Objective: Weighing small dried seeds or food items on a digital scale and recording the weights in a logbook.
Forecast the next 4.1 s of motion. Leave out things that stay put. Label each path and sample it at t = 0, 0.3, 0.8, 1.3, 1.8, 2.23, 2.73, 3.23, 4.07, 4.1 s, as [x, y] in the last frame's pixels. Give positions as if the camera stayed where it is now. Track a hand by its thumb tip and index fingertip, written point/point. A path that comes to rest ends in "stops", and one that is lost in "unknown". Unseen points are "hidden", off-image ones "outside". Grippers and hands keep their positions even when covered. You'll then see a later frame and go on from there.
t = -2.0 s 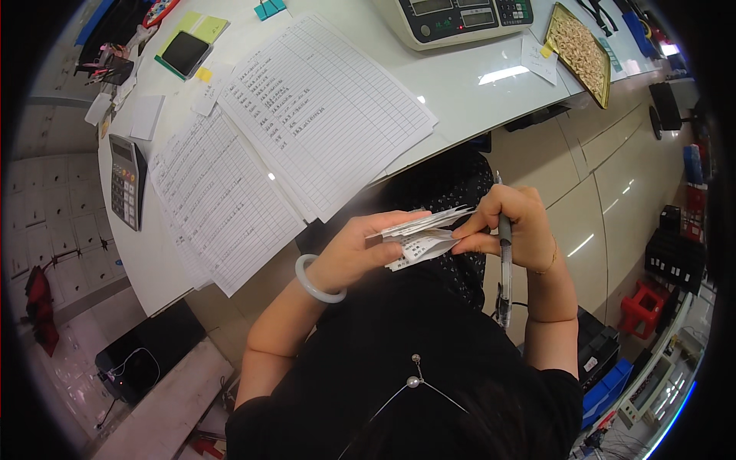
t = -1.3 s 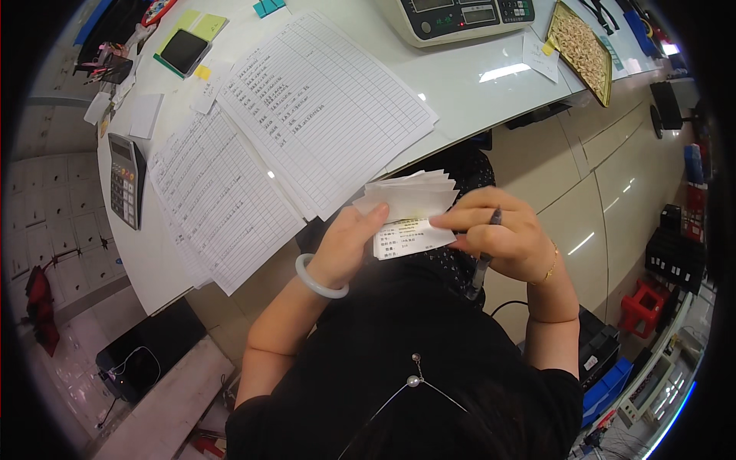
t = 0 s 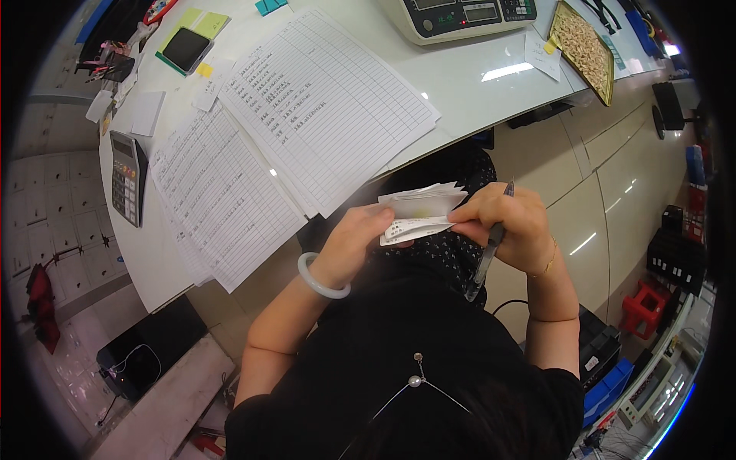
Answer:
stack of printed paper slips: [420, 214] [423, 220] [422, 221] [422, 232] [421, 232] [419, 247] [416, 229] [266, 234] [185, 288] [189, 286]
clear pen with black grip: [491, 245] [499, 244] [499, 245] [503, 247] [502, 263] [505, 260] [496, 272] [336, 272] [206, 25] [223, 9]
silver desktop calculator: [127, 178] [127, 178] [127, 178] [127, 178] [127, 178] [127, 178] [127, 178] [127, 178] [180, 105] [203, 93]
left hand: [389, 210]/[415, 212] [389, 219]/[417, 215] [397, 225]/[420, 213] [392, 245]/[426, 214] [386, 220]/[414, 211] [404, 257]/[431, 217] [386, 230]/[409, 204] [262, 240]/[264, 201] [176, 292]/[157, 266] [179, 292]/[159, 265]
right hand: [459, 235]/[475, 224] [463, 234]/[479, 220] [461, 231]/[487, 228] [461, 238]/[503, 225] [460, 256]/[493, 245] [460, 252]/[500, 238] [455, 256]/[495, 254] [302, 257]/[308, 215] [185, 42]/[197, 37] [210, 20]/[219, 20]

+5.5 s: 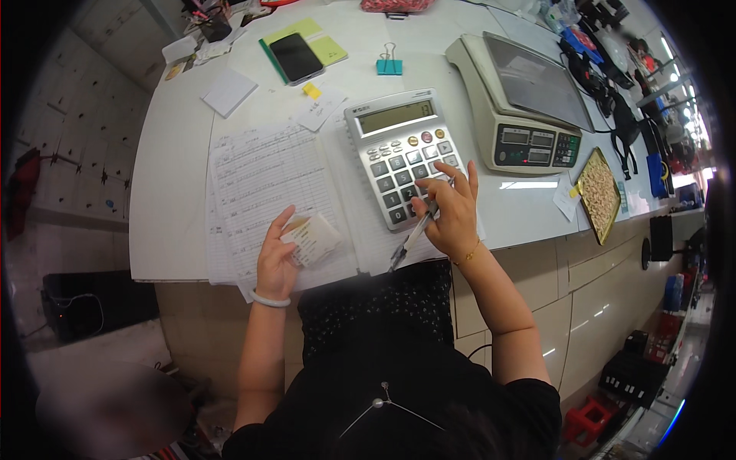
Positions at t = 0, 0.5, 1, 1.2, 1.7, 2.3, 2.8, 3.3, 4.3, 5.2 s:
stack of printed paper slips: [313, 238] [315, 234] [329, 247] [343, 269] [357, 289] [359, 281] [365, 277] [375, 278] [372, 271] [374, 272]
clear pen with black grip: [414, 233] [392, 241] [399, 269] [403, 284] [421, 280] [428, 280] [407, 270] [416, 263] [424, 278] [442, 274]
left hand: [292, 246]/[295, 210] [291, 240]/[297, 206] [316, 256]/[320, 223] [329, 256]/[340, 239] [335, 259]/[362, 261] [351, 275]/[362, 255] [344, 270]/[364, 260] [362, 310]/[373, 260] [351, 280]/[365, 251] [360, 287]/[366, 248]
right hand: [418, 200]/[425, 190] [393, 206]/[399, 200] [387, 246]/[401, 238] [380, 278]/[380, 257] [389, 266]/[415, 251] [390, 261]/[417, 241] [386, 279]/[397, 238] [388, 256]/[404, 231] [403, 271]/[430, 241] [397, 273]/[416, 246]

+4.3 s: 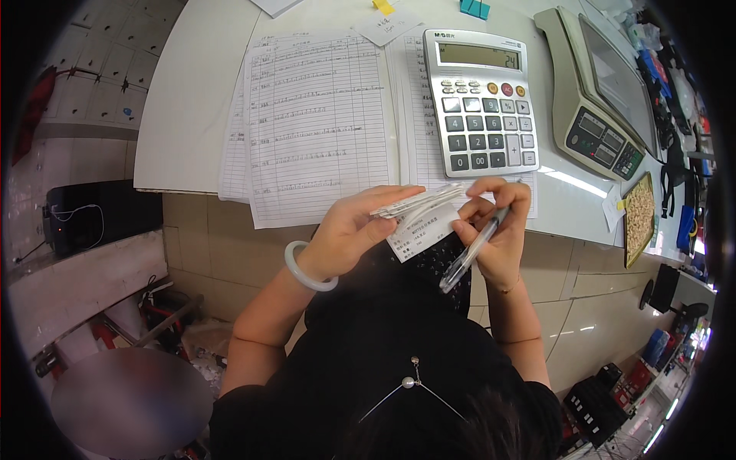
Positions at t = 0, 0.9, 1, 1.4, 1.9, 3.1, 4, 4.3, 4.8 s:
clear pen with black grip: [476, 244] [497, 245] [492, 247] [488, 249] [514, 217] [475, 245] [496, 271] [495, 278] [490, 261]
left hand: [396, 225]/[418, 194] [403, 237]/[421, 191] [400, 235]/[419, 190] [395, 227]/[412, 183] [402, 237]/[419, 191] [388, 227]/[414, 191] [375, 218]/[408, 202] [373, 223]/[407, 198] [409, 272]/[434, 218]
right hand: [455, 229]/[494, 203] [447, 230]/[474, 204] [445, 232]/[474, 207] [463, 211]/[502, 203] [456, 211]/[481, 192] [450, 224]/[487, 210] [462, 234]/[499, 238] [461, 245]/[499, 253] [459, 228]/[498, 229]

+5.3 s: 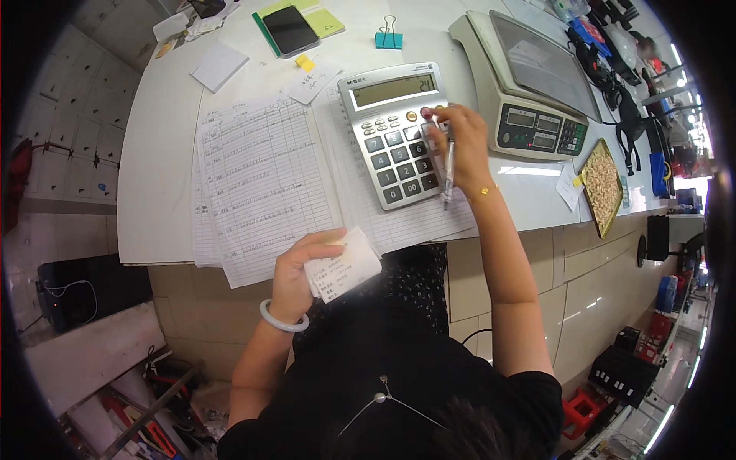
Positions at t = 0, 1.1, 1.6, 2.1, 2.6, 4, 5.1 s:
stack of printed paper slips: [343, 266] [332, 256] [329, 254] [327, 239] [322, 240] [320, 240] [245, 227]
clear pen with black grip: [449, 164] [464, 213] [446, 233] [440, 213] [400, 228] [411, 235] [448, 86]
left hand: [330, 262]/[341, 252] [319, 252]/[330, 245] [320, 251]/[324, 239] [301, 242]/[311, 216] [291, 238]/[301, 216] [291, 242]/[302, 219] [221, 232]/[228, 210]
right hand: [436, 127]/[440, 112] [455, 175]/[457, 163] [426, 201]/[434, 192] [433, 180]/[443, 168] [383, 199]/[390, 182] [401, 194]/[411, 186] [433, 76]/[447, 73]

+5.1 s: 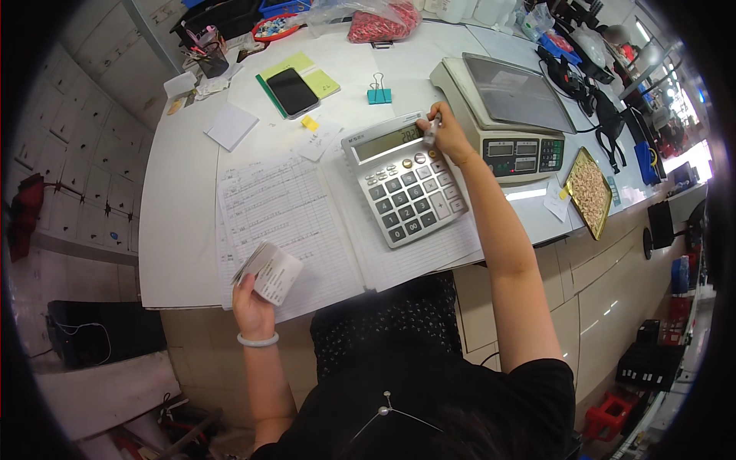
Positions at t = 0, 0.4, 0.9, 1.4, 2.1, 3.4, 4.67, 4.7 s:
stack of printed paper slips: [269, 271] [213, 291] [191, 299] [180, 259] [178, 259] [181, 263] [307, 276] [313, 277]
clear pen with black grip: [434, 130] [320, 124] [320, 144] [465, 185] [463, 188] [459, 168] [424, 261] [403, 278]
silver desktop calculator: [406, 181] [289, 190] [241, 216] stops
left hand: [248, 276]/[253, 257] [196, 297]/[200, 282] [178, 306]/[181, 291] [168, 267]/[171, 255] [165, 268]/[168, 255] [166, 272]/[169, 258] [287, 286]/[289, 253] [303, 286]/[305, 252]
right hand: [419, 124]/[431, 118] [298, 122]/[314, 118] [295, 127]/[308, 127] [439, 173]/[435, 182] [428, 179]/[436, 186] [430, 165]/[443, 175] [380, 233]/[378, 227] [361, 266]/[362, 259]

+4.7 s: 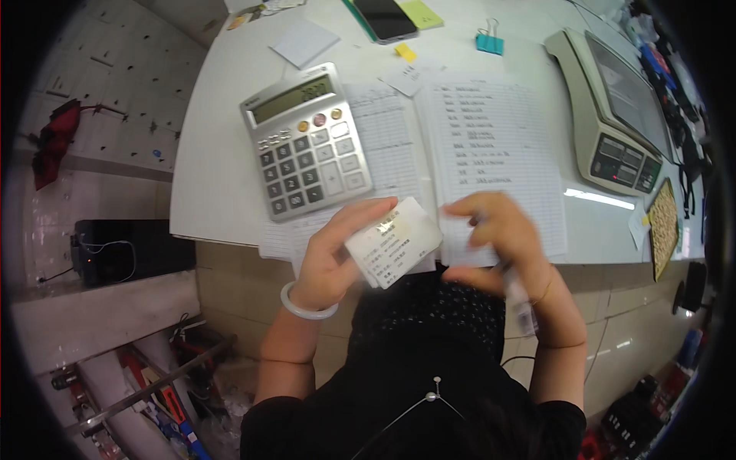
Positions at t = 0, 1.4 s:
stack of printed paper slips: [393, 243] [431, 268]
clear pen with black grip: [509, 279] [573, 193]
left hand: [376, 251]/[391, 207] [403, 254]/[428, 238]
right hand: [462, 247]/[467, 238] [571, 214]/[581, 233]

